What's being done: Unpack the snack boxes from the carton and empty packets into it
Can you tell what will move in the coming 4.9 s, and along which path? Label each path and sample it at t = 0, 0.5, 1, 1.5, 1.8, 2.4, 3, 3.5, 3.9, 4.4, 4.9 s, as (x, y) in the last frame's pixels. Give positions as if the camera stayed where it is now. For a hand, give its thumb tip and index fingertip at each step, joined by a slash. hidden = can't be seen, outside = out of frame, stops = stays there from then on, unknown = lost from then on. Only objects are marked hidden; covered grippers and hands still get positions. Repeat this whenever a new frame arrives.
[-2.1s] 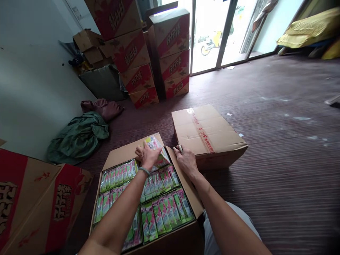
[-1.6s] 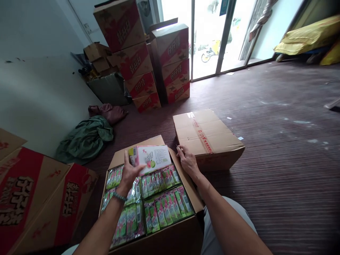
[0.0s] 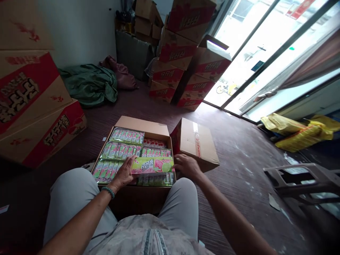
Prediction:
green snack box: (152, 166) (196, 164) (215, 195) stops
green snack box: (156, 152) (156, 152) (160, 156) (160, 156) (160, 154) (162, 172) (162, 172) (165, 171) (175, 160) (201, 172) (199, 172)
green snack box: (155, 180) (155, 180) (155, 180) (155, 180) (155, 180) (155, 180) (155, 180) (155, 180) (155, 180) (159, 177) (159, 171)
small utility knife: (175, 166) (201, 160) (207, 184) (182, 169) (186, 181) (164, 169) (158, 171) (184, 163) (184, 160) (198, 173) (171, 169)
left hand: (136, 174)/(138, 157) (151, 156)/(144, 144) (158, 156)/(152, 151) (161, 153)/(157, 142) (156, 156)/(155, 147) (146, 179)/(148, 159) (143, 177)/(147, 164) (146, 175)/(147, 162) (149, 167)/(143, 153) (159, 173)/(151, 168) (151, 181)/(156, 178)
right hand: (172, 165)/(173, 158) (198, 167)/(198, 155) (205, 182)/(206, 178) (182, 169)/(178, 166) (185, 182)/(182, 179) (164, 173)/(164, 176) (163, 174)/(161, 173) (178, 172)/(182, 161) (186, 166)/(187, 159) (195, 175)/(197, 171) (170, 170)/(169, 172)

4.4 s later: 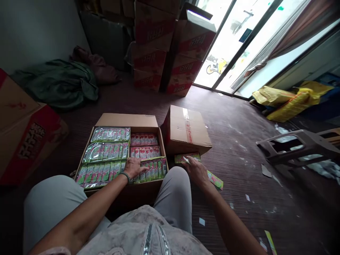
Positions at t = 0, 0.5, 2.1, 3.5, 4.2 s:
green snack box: (150, 170) (149, 164) (143, 166) (177, 154) (177, 154)
green snack box: (101, 174) (101, 174) (103, 174) (147, 168) (145, 169)
small utility knife: (186, 160) (160, 160) (150, 162) (159, 153) (135, 168)
left hand: (148, 166)/(140, 162) (139, 176)/(145, 172) (100, 162)/(88, 164) unknown
right hand: (184, 163)/(186, 158) (158, 162)/(159, 163) (153, 170)/(151, 159) (157, 153)/(156, 154) (137, 170)/(137, 172)

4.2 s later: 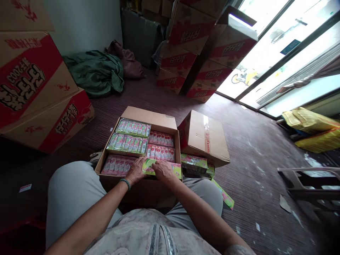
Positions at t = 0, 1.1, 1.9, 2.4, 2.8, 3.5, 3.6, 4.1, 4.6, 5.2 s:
green snack box: (162, 169) (163, 166) (227, 175) (216, 199) stops
green snack box: (127, 144) (127, 144) (130, 144) (131, 143) (129, 146) (128, 144) (129, 145) (129, 151) (141, 153) (147, 157)
small utility knife: (153, 166) (190, 162) (236, 178) (216, 168) (161, 148) (148, 143) (146, 141) (144, 149) (159, 153) (133, 158)
right hand: (155, 168)/(154, 169) (190, 169)/(190, 162) (237, 187)/(238, 179) (216, 169)/(217, 165) (158, 147)/(159, 148) (145, 145)/(148, 142) (144, 144)/(148, 138) (144, 155)/(144, 145) (158, 154)/(157, 155) (135, 158)/(135, 160)

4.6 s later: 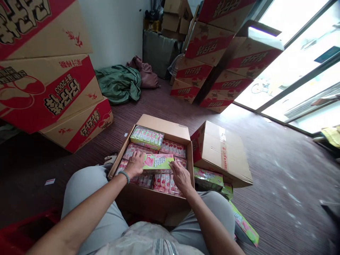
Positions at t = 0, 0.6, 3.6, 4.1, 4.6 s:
green snack box: (154, 162) (160, 168) (237, 209) stops
green snack box: (147, 137) (147, 137) (148, 141) (146, 147) (159, 162)
small utility knife: (172, 165) (145, 166) (208, 161) (191, 161) (189, 162)
left hand: (140, 166)/(144, 157) (143, 174)/(144, 162) (148, 163)/(147, 146) (147, 164)/(152, 150) (146, 166)/(146, 157)
right hand: (170, 166)/(169, 166) (148, 167)/(147, 169) (205, 159)/(205, 156) (191, 162)/(189, 158) (190, 162)/(188, 161)

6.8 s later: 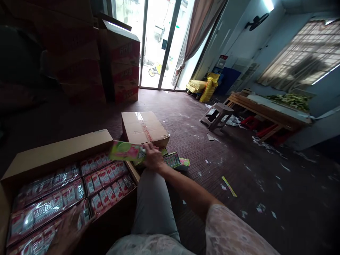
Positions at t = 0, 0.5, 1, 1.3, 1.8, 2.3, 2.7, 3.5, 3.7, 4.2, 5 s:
green snack box: (129, 152) (187, 146) (178, 150) stops
red snack box: (105, 176) (105, 176) (105, 176) (105, 176) (110, 174) (109, 170) (107, 174) (100, 167) (105, 176) (107, 188) (112, 189)
small utility knife: (143, 150) (188, 143) (174, 156) (168, 153) (129, 153) (120, 149) (110, 162) (103, 175) (110, 186) (115, 188) (93, 202)
right hand: (143, 160)/(144, 148) (189, 146)/(188, 142) (175, 158)/(173, 155) (167, 153)/(166, 149) (126, 151)/(124, 150) (118, 148)/(117, 152) (114, 161)/(112, 164) (106, 171)/(106, 173) (110, 182)/(111, 183) (110, 188)/(113, 184) (97, 203)/(99, 202)

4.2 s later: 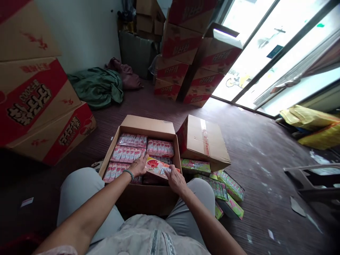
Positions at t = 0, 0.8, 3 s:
red snack box: (162, 169) (164, 173) (224, 181)
small utility knife: (168, 174) (151, 171) (227, 195)
left hand: (145, 171)/(149, 157) (149, 175)/(150, 165) (164, 163)/(157, 159)
right hand: (166, 171)/(167, 169) (154, 175)/(154, 175) (225, 193)/(224, 195)

